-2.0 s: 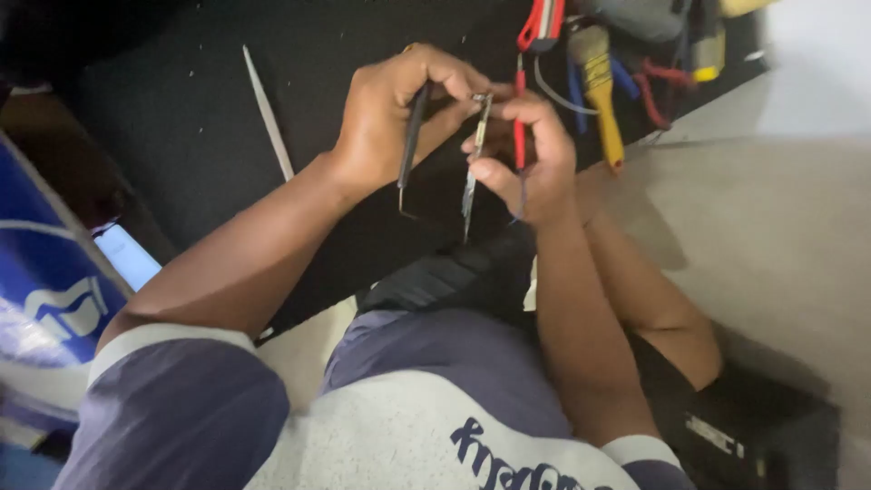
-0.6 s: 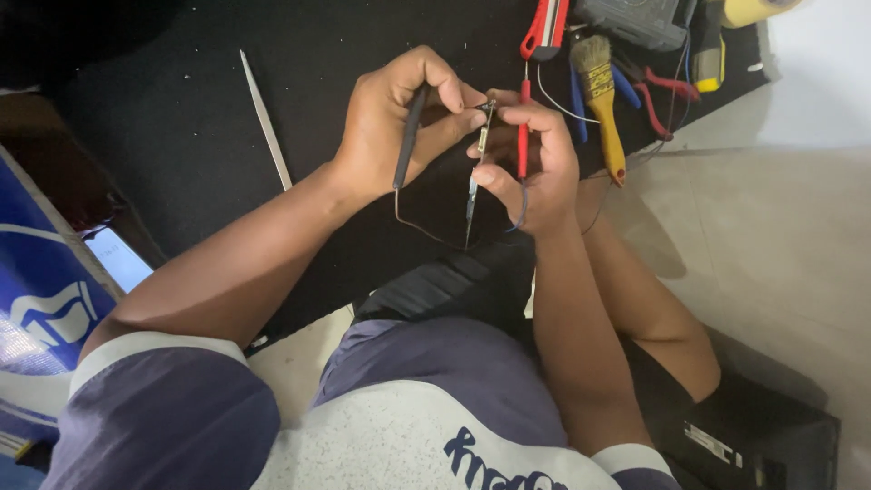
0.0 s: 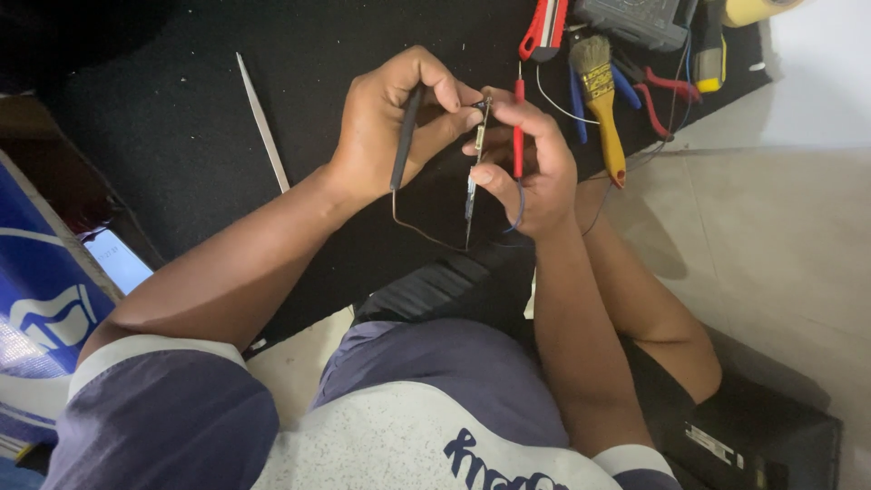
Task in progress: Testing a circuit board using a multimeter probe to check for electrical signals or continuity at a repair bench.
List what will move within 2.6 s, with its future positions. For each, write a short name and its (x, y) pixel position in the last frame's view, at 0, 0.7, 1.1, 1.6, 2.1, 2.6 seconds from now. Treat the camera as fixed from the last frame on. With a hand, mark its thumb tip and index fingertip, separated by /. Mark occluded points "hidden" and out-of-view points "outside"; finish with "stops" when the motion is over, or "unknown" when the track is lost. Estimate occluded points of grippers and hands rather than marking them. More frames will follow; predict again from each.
red multimeter probe: (519, 128) (517, 132) (515, 132) (536, 132) (532, 134) (528, 141)
black multimeter probe: (406, 137) (405, 137) (405, 135) (403, 128) (390, 105) (397, 114)
left hand: (478, 113)/(450, 109) (478, 113)/(453, 105) (479, 112)/(455, 101) (473, 105)/(453, 94) (455, 86)/(447, 76) (459, 97)/(450, 88)
right hand: (476, 173)/(496, 112) (479, 166)/(493, 118) (480, 167)/(491, 121) (489, 151)/(523, 115) (487, 148)/(516, 116) (485, 149)/(511, 120)

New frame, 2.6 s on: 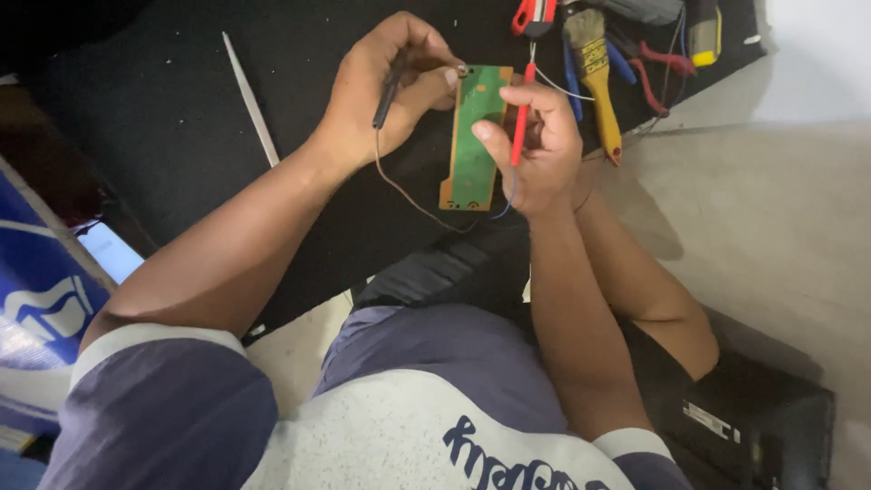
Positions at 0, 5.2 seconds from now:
green circuit board: (475, 137) (445, 107)
red multimeter probe: (523, 116) (472, 143)
right hand: (479, 126)/(505, 95) (421, 169)/(450, 129)

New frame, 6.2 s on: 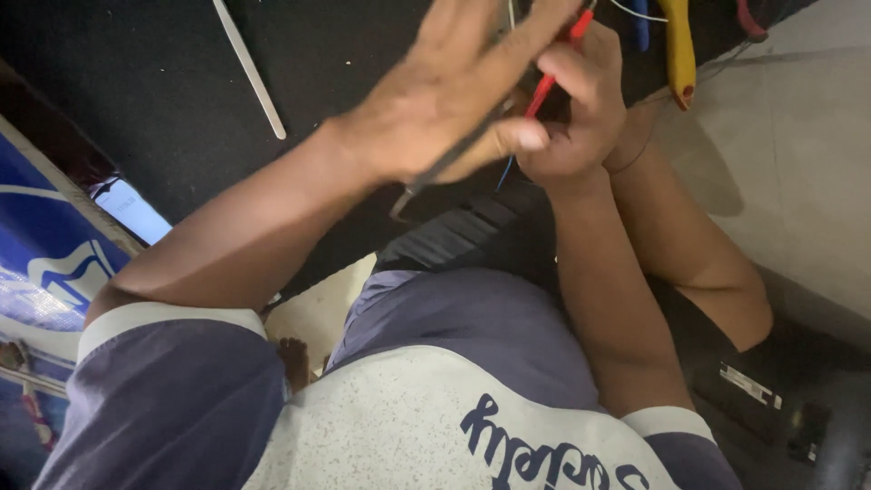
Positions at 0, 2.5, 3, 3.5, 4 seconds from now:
green circuit board: (512, 14) (497, 35) stops
red multimeter probe: (557, 65) (596, 48) (577, 72) (566, 70) (567, 70)
black multimeter probe: (456, 152) hidden (463, 11) (458, 23) (459, 31)
right hand: (524, 130)/(538, 56) (570, 39)/(565, 17) (541, 55)/(534, 56) (534, 52)/(523, 56) (534, 58)/(525, 54)

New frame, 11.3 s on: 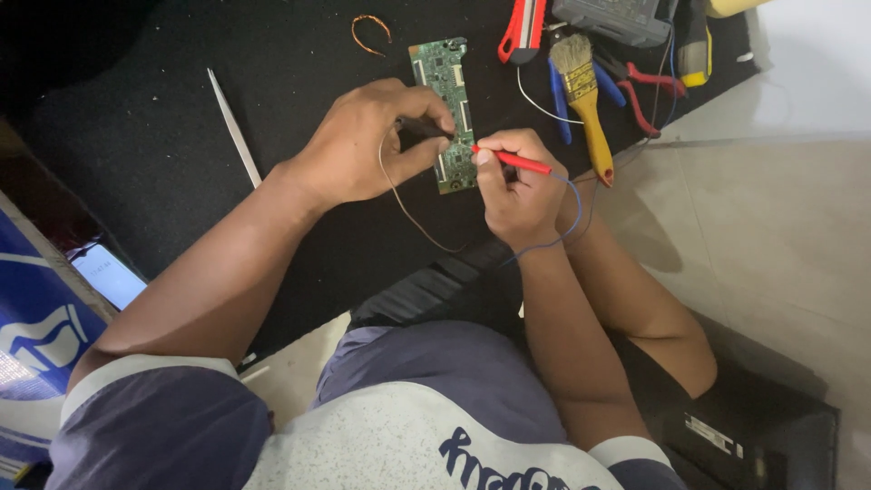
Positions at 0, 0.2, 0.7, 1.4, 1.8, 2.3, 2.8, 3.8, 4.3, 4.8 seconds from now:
red multimeter probe: (513, 159) (513, 159) (512, 159) (515, 165) (513, 165) (512, 163) (510, 164) (512, 163) (519, 141) (512, 147)
black multimeter probe: (422, 127) (421, 127) (422, 127) (431, 127) (449, 120) (445, 109) (443, 107) (443, 110) (432, 115) (433, 117)
left hand: (444, 145)/(448, 130) (442, 143)/(449, 129) (443, 144)/(449, 130) (454, 145)/(452, 126) (463, 139)/(468, 122) (459, 130)/(448, 125) (460, 128)/(435, 132) (459, 131)/(459, 119) stops
right hand: (485, 148)/(480, 146) (485, 149)/(480, 147) (484, 149)/(479, 146) (490, 153)/(485, 150) (487, 153)/(481, 149) (487, 153)/(482, 150) (487, 153)/(482, 150) (487, 154)/(483, 147) (496, 134)/(499, 124) (489, 138)/(490, 126)

